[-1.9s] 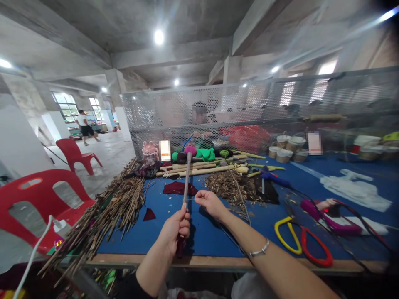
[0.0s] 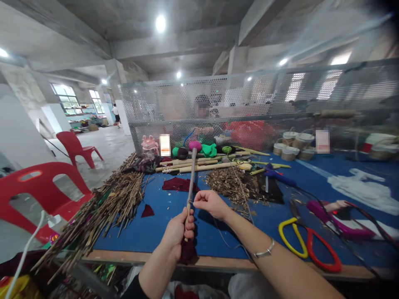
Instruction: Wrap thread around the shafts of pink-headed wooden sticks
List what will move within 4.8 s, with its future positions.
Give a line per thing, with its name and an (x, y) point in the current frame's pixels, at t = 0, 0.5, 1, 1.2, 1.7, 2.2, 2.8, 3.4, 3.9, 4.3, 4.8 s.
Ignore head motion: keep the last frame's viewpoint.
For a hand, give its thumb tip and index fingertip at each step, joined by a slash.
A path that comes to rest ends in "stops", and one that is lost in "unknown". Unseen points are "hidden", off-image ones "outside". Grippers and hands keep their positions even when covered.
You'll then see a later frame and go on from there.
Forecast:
right hand: (194, 204)/(197, 205) (196, 201)/(200, 202) (196, 201)/(200, 202) (196, 202)/(199, 202) (195, 202)/(198, 203) (194, 205)/(197, 205) (193, 203)/(197, 204) (193, 203)/(197, 204) (194, 204)/(198, 204) (194, 204)/(198, 204) (198, 203)/(191, 192)

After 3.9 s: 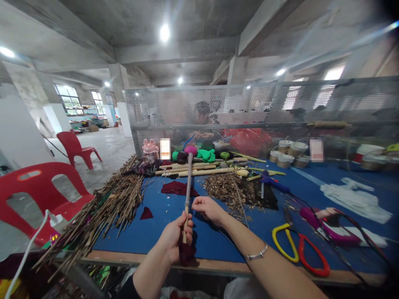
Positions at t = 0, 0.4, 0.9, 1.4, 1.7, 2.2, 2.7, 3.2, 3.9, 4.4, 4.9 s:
pink-headed wooden stick: (188, 196) (188, 196) (195, 194) (195, 190) (201, 188) (195, 173) (199, 185) (198, 188) (196, 189) (193, 190) (188, 190)
thin grey thread: (242, 206) (242, 206) (242, 207) (241, 207) (242, 206) (236, 195) (238, 193) (236, 192) (236, 193) (239, 196) (239, 198)
left hand: (186, 211)/(190, 216) (187, 211)/(189, 215) (187, 215)/(194, 219) (195, 215)/(198, 220) (197, 215)/(203, 221) (201, 187)/(201, 194) (207, 199)/(203, 210) (202, 200)/(200, 212) (196, 195)/(202, 206) (195, 197)/(193, 209) (186, 200)/(189, 207)
right hand: (192, 207)/(196, 207) (192, 207)/(196, 207) (196, 207)/(189, 195) (197, 201)/(191, 193) (198, 197)/(199, 193) (192, 180)/(195, 180) (199, 185)/(202, 190) (199, 193)/(201, 194) (197, 196)/(201, 204) (194, 200)/(197, 203) (194, 203)/(198, 205)

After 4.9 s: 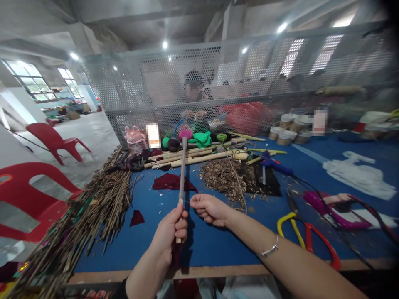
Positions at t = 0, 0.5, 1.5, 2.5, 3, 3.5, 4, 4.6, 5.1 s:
pink-headed wooden stick: (181, 189) (182, 191) (190, 190) (188, 197) (189, 190) (189, 192) (187, 194) (189, 192) (179, 198)
thin grey thread: (242, 194) (242, 195) (242, 193) (238, 196) (239, 189) (236, 188) (233, 186) stops
left hand: (180, 202)/(184, 210) (183, 210)/(182, 217) (196, 182)/(189, 187) (197, 184)/(191, 189) (193, 183)/(193, 181) (191, 181)/(192, 181) (193, 184)/(193, 188) (187, 181)/(188, 181) (183, 212)/(183, 214)
right hand: (189, 204)/(194, 204) (187, 208)/(191, 209) (190, 205)/(197, 207) (193, 202)/(196, 204) (192, 206)/(198, 209) (191, 205)/(197, 209) (188, 210)/(198, 211) (189, 204)/(189, 209) (184, 211)/(192, 214)

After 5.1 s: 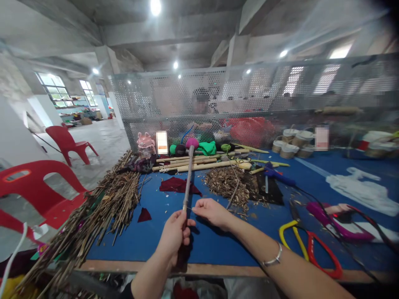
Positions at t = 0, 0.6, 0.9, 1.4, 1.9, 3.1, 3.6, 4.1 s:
pink-headed wooden stick: (186, 198) (189, 194) (191, 195) (193, 195) (193, 192) (188, 194) stops
thin grey thread: (236, 189) (229, 188) stops
right hand: (190, 209)/(198, 214) (194, 205)/(193, 207) (194, 208)/(196, 212) (194, 208)/(195, 211) (194, 207)/(198, 208) (191, 205)/(194, 207) (193, 202)/(204, 202) (190, 199)/(192, 202)

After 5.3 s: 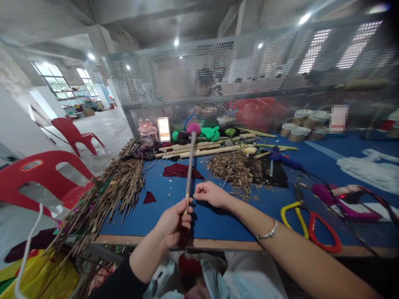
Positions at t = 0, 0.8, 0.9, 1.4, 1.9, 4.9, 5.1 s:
pink-headed wooden stick: (189, 179) (190, 177) (192, 179) (197, 199) (197, 217) hidden hidden
thin grey thread: (229, 174) (229, 173) (229, 173) (219, 190) (219, 209) (185, 174) (181, 182)
left hand: (187, 200)/(191, 201) (193, 197)/(191, 202) (192, 198)/(195, 200) (191, 221)/(194, 232) (190, 247)/(195, 255) unknown
right hand: (193, 197)/(198, 199) (193, 194)/(199, 196) (194, 193)/(197, 193) (197, 221)/(192, 214) (196, 244)/(189, 239) (207, 164)/(201, 164) (188, 184)/(178, 165)

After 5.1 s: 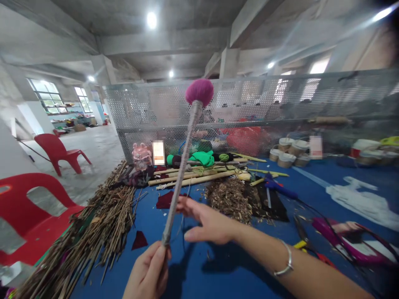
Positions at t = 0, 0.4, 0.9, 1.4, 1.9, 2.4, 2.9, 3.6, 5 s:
pink-headed wooden stick: hidden (187, 200) (208, 188) (198, 198) (198, 203) (198, 203) (197, 200) (195, 206) (198, 204)
right hand: (189, 229)/(177, 202) (192, 229)/(193, 236) (205, 217)/(196, 214) (194, 212)/(198, 217) (195, 213)/(199, 217) (197, 212)/(200, 216) (196, 211)/(197, 217) (196, 219)/(193, 221) (195, 218)/(195, 221)

